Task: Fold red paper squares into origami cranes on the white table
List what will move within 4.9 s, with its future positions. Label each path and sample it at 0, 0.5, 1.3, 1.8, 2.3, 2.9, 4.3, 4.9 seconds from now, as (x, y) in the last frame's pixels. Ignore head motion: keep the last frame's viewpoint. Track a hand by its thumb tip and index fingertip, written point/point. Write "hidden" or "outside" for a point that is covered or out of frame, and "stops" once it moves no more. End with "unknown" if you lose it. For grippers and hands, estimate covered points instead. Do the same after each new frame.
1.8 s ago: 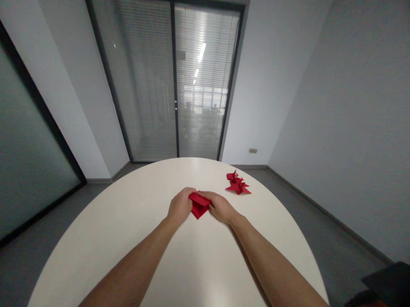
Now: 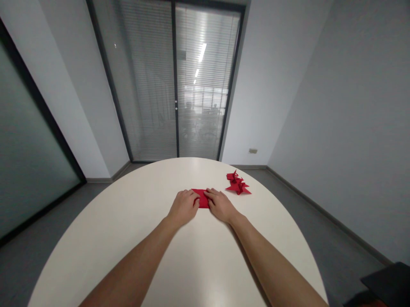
left hand: (197, 200)/(200, 200) (198, 205)/(201, 195) (198, 203)/(200, 194) (203, 207)/(206, 198) (200, 201)/(202, 198) (202, 205)/(204, 197) stops

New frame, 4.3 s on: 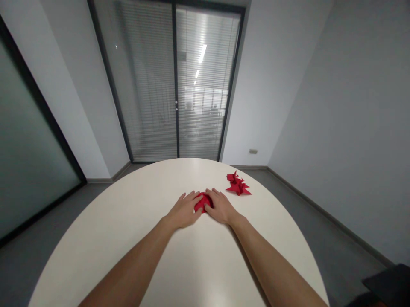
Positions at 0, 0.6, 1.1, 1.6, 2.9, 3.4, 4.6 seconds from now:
partly folded red origami paper: (203, 202) (203, 203) (202, 199) (196, 195) (199, 197) stops
left hand: (202, 209)/(206, 197) (201, 206)/(204, 197) (201, 205)/(203, 196) (197, 201)/(194, 192) (194, 199)/(198, 199) (197, 200)/(199, 201) (194, 200)/(195, 199)

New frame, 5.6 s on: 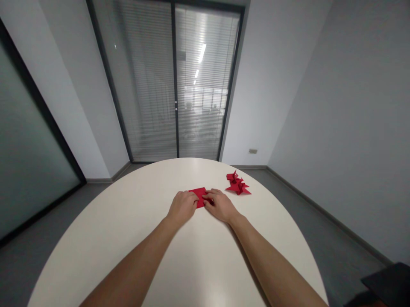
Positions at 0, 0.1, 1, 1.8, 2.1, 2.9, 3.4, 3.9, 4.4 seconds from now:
left hand: (195, 201)/(199, 205) (195, 201)/(198, 204) (200, 205)/(198, 194) (199, 207)/(200, 193) (198, 207)/(202, 196) (201, 207)/(206, 198) (201, 208)/(206, 198) (200, 209)/(205, 197) (200, 209)/(206, 201)
right hand: (206, 201)/(202, 198) (206, 201)/(202, 200) (207, 200)/(205, 194) (214, 201)/(202, 191) (211, 200)/(202, 197) (208, 200)/(203, 187) (205, 204)/(199, 194) (203, 210)/(200, 193) (205, 201)/(203, 192)

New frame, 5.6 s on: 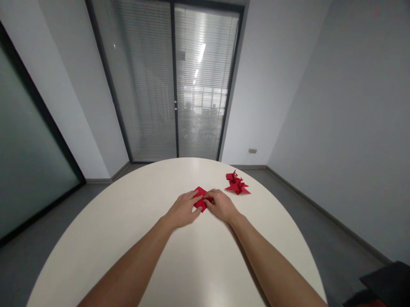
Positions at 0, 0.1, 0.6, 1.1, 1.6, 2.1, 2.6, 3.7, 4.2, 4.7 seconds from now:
left hand: (201, 208)/(205, 198) (201, 208)/(205, 197) (201, 209)/(204, 197) (200, 207)/(203, 196) (199, 207)/(201, 194) (198, 205)/(200, 197) (200, 208)/(203, 196) (193, 201)/(198, 198) (192, 201)/(196, 202) (192, 198)/(195, 198)
right hand: (206, 200)/(203, 201) (206, 200)/(202, 199) (206, 202)/(202, 197) (203, 208)/(200, 196) (202, 208)/(201, 194) (206, 201)/(201, 197) (202, 202)/(201, 194) (203, 203)/(202, 193) (204, 202)/(201, 193) (206, 199)/(203, 192)

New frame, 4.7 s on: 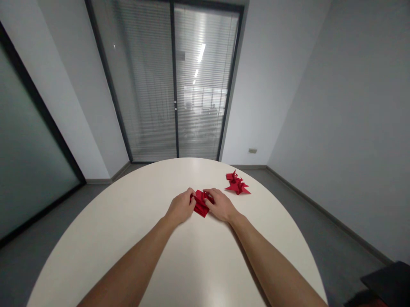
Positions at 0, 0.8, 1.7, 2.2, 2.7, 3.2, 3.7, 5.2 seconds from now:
right hand: (206, 199)/(203, 192) (209, 200)/(206, 198) (207, 198)/(209, 198) (207, 197)/(207, 195) (209, 195)/(209, 192) (208, 194)/(210, 193) (207, 198)/(201, 197) (201, 204)/(194, 202)

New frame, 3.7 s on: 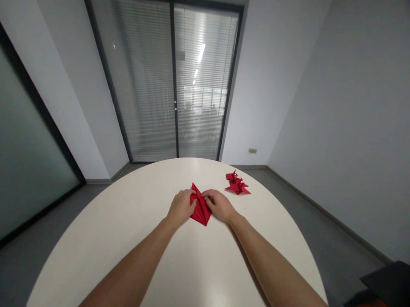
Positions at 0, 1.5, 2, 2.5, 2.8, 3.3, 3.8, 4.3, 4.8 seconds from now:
partly folded red origami paper: (201, 206) (197, 200) (200, 196) (199, 196) (200, 196) (199, 195) (199, 194) (202, 195) (202, 197)
left hand: (194, 199)/(196, 195) (193, 199)/(194, 192) (201, 206)/(202, 196) (199, 202)/(201, 197) (198, 206)/(201, 197) (197, 203)/(200, 197) (194, 199)/(196, 199) (192, 194)/(193, 196) (193, 190)/(195, 191)
right hand: (206, 199)/(201, 198) (201, 204)/(194, 203) (210, 199)/(203, 199) (205, 204)/(201, 200) (203, 205)/(200, 199) (204, 204)/(204, 207) (206, 195)/(205, 198) stops

